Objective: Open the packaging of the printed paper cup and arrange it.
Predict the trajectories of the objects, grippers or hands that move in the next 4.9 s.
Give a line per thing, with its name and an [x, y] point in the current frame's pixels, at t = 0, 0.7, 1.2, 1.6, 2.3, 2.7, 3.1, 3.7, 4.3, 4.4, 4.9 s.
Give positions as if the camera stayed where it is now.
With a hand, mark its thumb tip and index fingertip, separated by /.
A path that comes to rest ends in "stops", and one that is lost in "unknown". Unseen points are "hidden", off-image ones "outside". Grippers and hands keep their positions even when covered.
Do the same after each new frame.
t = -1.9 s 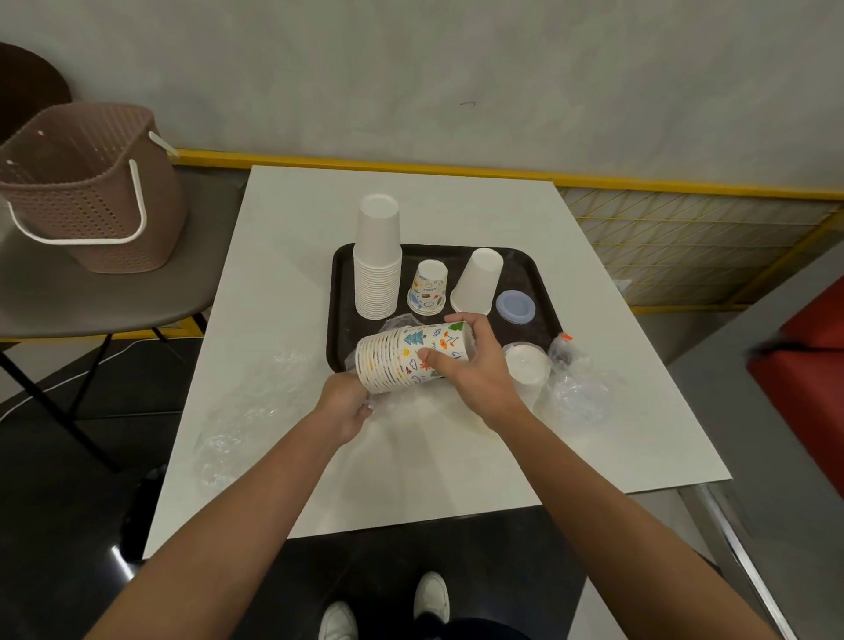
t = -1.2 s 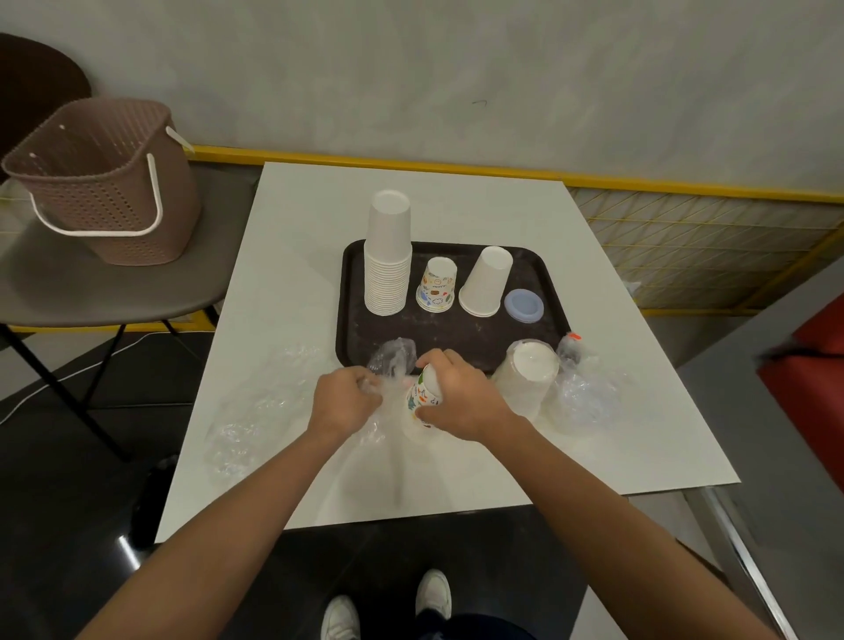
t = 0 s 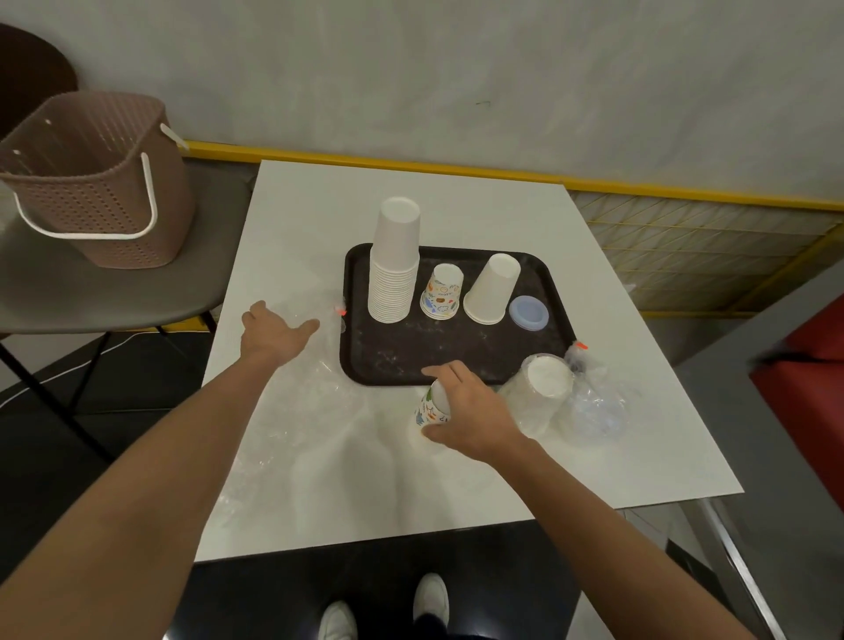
printed paper cups, first batch: [434, 404] [435, 400] [440, 396] [438, 395] [439, 370] [446, 325] [462, 259] [460, 250] [442, 284] [440, 288] [440, 291]
clear plastic wrapper with orange sticker: [314, 359] [310, 326] [302, 328] stops
left hand: [317, 319]/[259, 303] [349, 320]/[316, 284] [449, 454]/[433, 389] [456, 437]/[436, 382] [450, 410]/[435, 356] [455, 359]/[442, 313] [478, 285]/[461, 243] [486, 258]/[459, 229] [449, 285]/[438, 254] [450, 287]/[439, 259] [446, 288]/[430, 264]
right hand: [421, 425]/[424, 366] [423, 427]/[432, 361] [431, 426]/[447, 375] [427, 428]/[443, 377] [424, 395]/[443, 347] [427, 333]/[451, 295] [449, 264]/[470, 224] [463, 252]/[464, 214] [453, 284]/[441, 251] [450, 288]/[438, 254] [449, 294]/[438, 248]

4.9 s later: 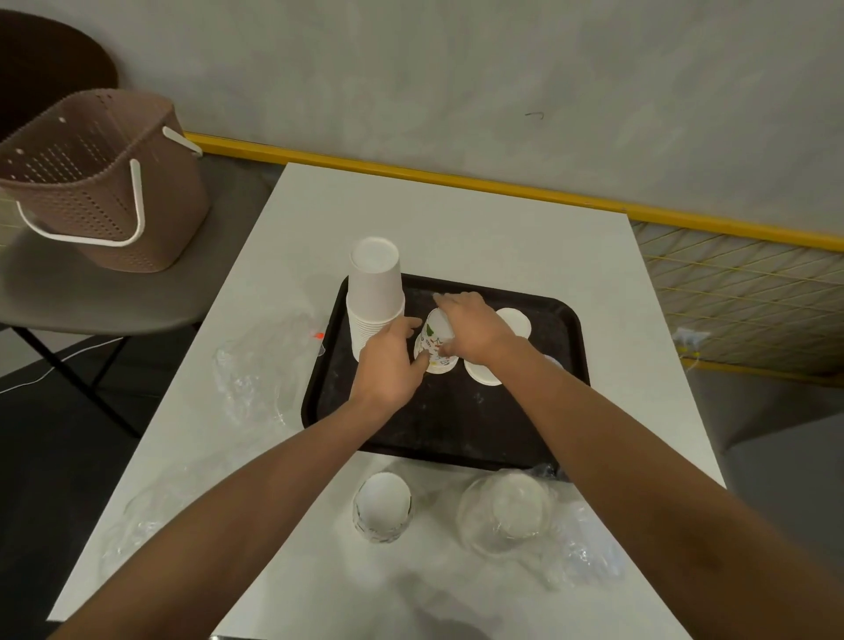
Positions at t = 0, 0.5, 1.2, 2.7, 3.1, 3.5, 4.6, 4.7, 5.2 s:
printed paper cups, first batch: [437, 338] [435, 342] [432, 361] stops
printed paper cups, second batch: [382, 505] [382, 505] [377, 499] [421, 379] [464, 308] [452, 306] [440, 334] [439, 333] [427, 347]
left hand: [429, 348]/[416, 315] [394, 394]/[391, 354] [352, 519]/[365, 446] [374, 365]/[375, 338] [426, 344]/[411, 303] [445, 341]/[425, 296] [442, 365]/[430, 312] [437, 362]/[429, 312] [388, 381]/[378, 339]
right hand: [438, 349]/[436, 291] [422, 338]/[425, 309] [359, 544]/[368, 466] [409, 407]/[426, 331] [455, 328]/[473, 266] [447, 327]/[451, 274] [434, 338]/[433, 291] [435, 339]/[435, 288] [406, 348]/[414, 311]

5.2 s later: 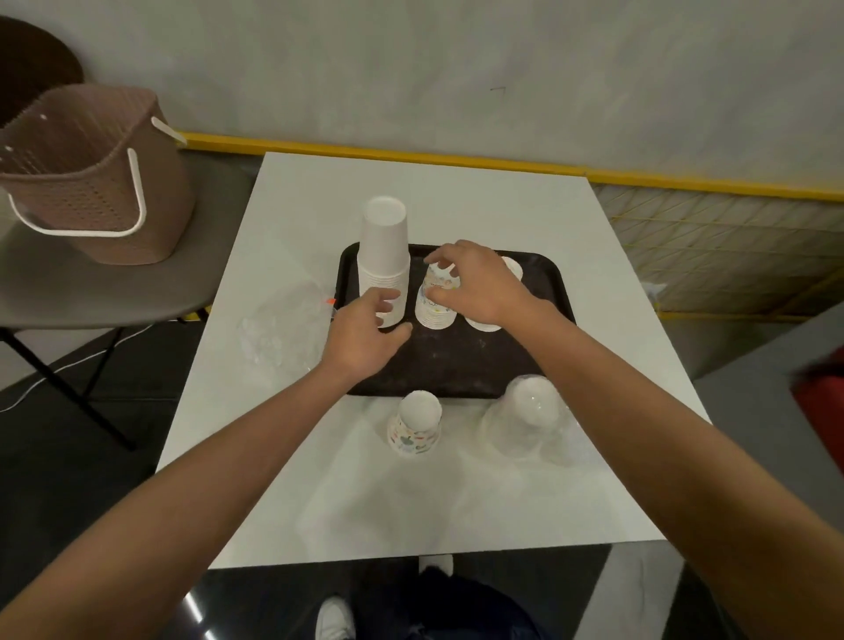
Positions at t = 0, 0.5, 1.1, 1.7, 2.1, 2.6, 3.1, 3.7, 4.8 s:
printed paper cups, third batch: [417, 422] [413, 419] [412, 421] [440, 321] [459, 247] [450, 252] [445, 272] stops
left hand: [409, 322]/[394, 289] [380, 377]/[365, 336] [395, 419]/[381, 362] [419, 312]/[408, 275] [452, 247]/[444, 217] [460, 243]/[452, 214] [445, 277]/[438, 250] [449, 277]/[440, 250] [492, 343]/[475, 292]
right hand: [424, 289]/[425, 258] [399, 441]/[392, 384] [406, 447]/[405, 393] [431, 340]/[436, 284] [454, 264]/[455, 210] [452, 262]/[443, 219] [446, 284]/[437, 246] [443, 286]/[437, 249] [484, 296]/[493, 257]

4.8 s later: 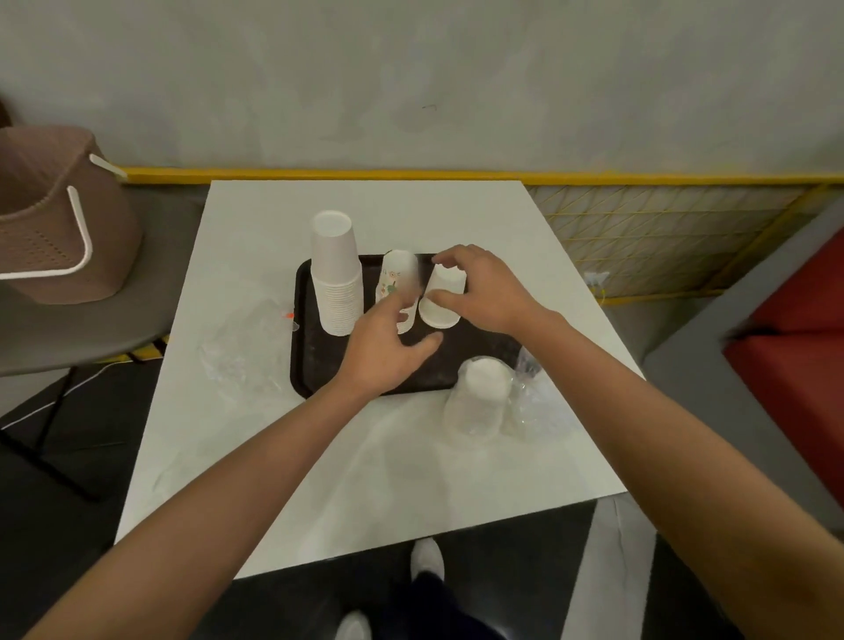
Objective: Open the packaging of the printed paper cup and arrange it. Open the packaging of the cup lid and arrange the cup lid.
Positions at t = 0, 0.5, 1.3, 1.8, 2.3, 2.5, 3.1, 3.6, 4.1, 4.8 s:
short stack of white paper cups: [479, 399] [479, 399] [470, 397] [428, 353] [417, 352] [416, 350] [445, 365] [475, 398] [490, 409] [504, 398]
clear plastic cup sleeve: [477, 402] [477, 402] [474, 408] [430, 343] [417, 335] [413, 333] [417, 333] [433, 339] [444, 337] [452, 320]
left hand: [440, 331]/[421, 288] [474, 418]/[444, 348] [489, 409]/[448, 363] [436, 330]/[403, 325] [411, 325]/[368, 332] [409, 324]/[331, 309] [406, 306]/[392, 313] [426, 311]/[422, 328] [479, 390]/[424, 327] [510, 389]/[484, 343]
right hand: [429, 290]/[434, 255] [447, 346]/[450, 305] [476, 404]/[449, 352] [481, 324]/[468, 325] [494, 379]/[475, 354] [485, 384]/[461, 340] [432, 393]/[429, 335] [426, 390]/[428, 340] [444, 349]/[448, 345] [455, 351]/[458, 334]

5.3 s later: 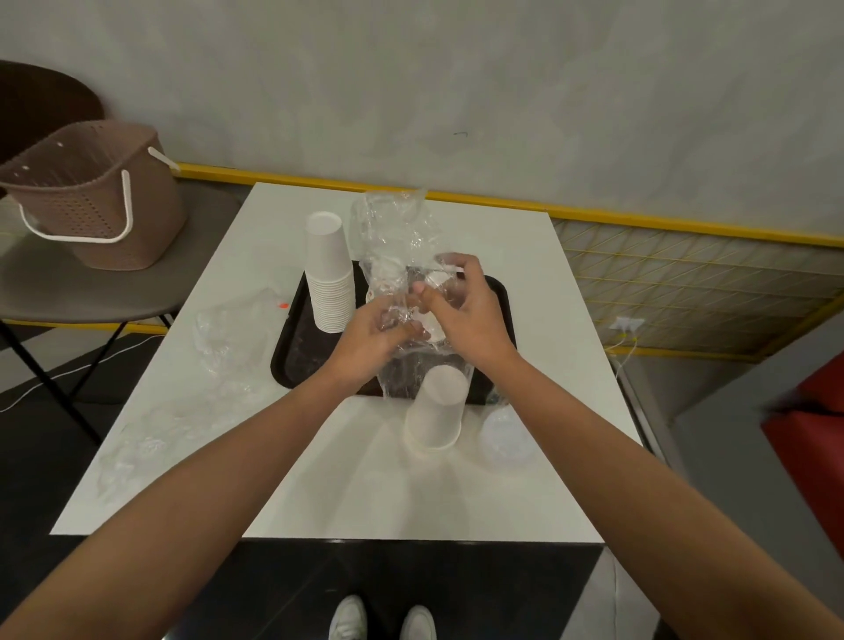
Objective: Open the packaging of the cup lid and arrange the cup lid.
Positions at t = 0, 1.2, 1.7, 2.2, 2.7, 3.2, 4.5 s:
short stack of white paper cups: [438, 406] [438, 406] [438, 406] [438, 406] [438, 406] [438, 402] [435, 308]
clear plastic cup sleeve: [406, 280] [300, 377] [296, 372] [309, 377] [318, 372] stops
left hand: [419, 327]/[423, 303] [296, 374]/[262, 374] [297, 373]/[261, 368] [306, 380]/[308, 370] [421, 400]/[412, 336] [446, 440]/[433, 382] [449, 331]/[438, 289]
right hand: [416, 282]/[436, 256] [326, 424]/[315, 384] [312, 427]/[312, 396] [327, 409]/[321, 382] [414, 345]/[413, 323] [432, 421]/[426, 372] [432, 313]/[441, 259]

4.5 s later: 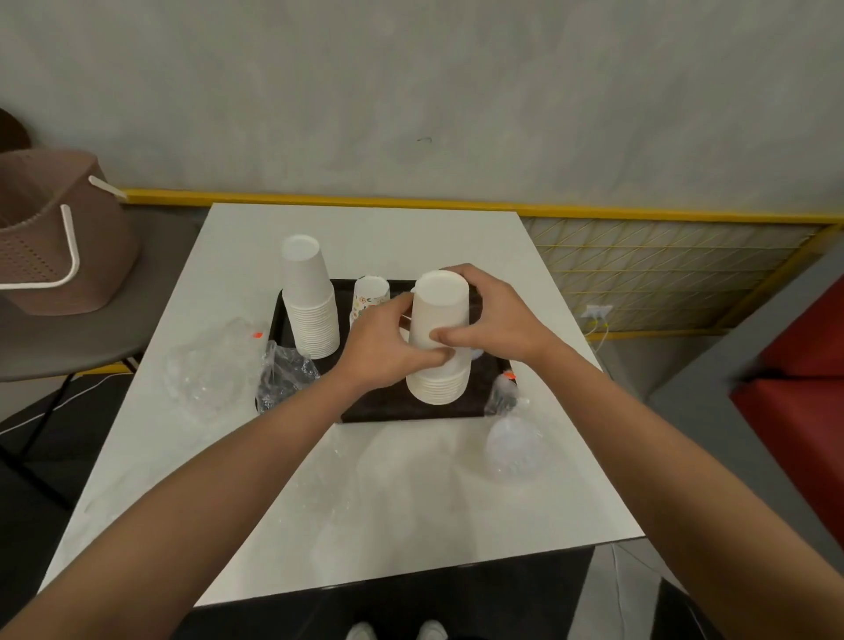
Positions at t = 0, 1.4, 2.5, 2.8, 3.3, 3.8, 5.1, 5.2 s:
short stack of white paper cups: [439, 335] [435, 265] [423, 301] [423, 303] [424, 305] [427, 302] [436, 313] [436, 313]
left hand: [449, 352]/[431, 308] [449, 275]/[423, 247] [431, 272]/[421, 261] [430, 274]/[421, 263] [431, 272]/[421, 263] [443, 270]/[431, 251] [513, 441]/[504, 449] [514, 438]/[511, 444]
right hand: [430, 335]/[433, 278] [431, 268]/[436, 224] [421, 310]/[427, 276] [420, 312]/[427, 278] [423, 313]/[429, 276] [446, 293]/[455, 266] [519, 424]/[528, 422] [521, 418]/[530, 417]

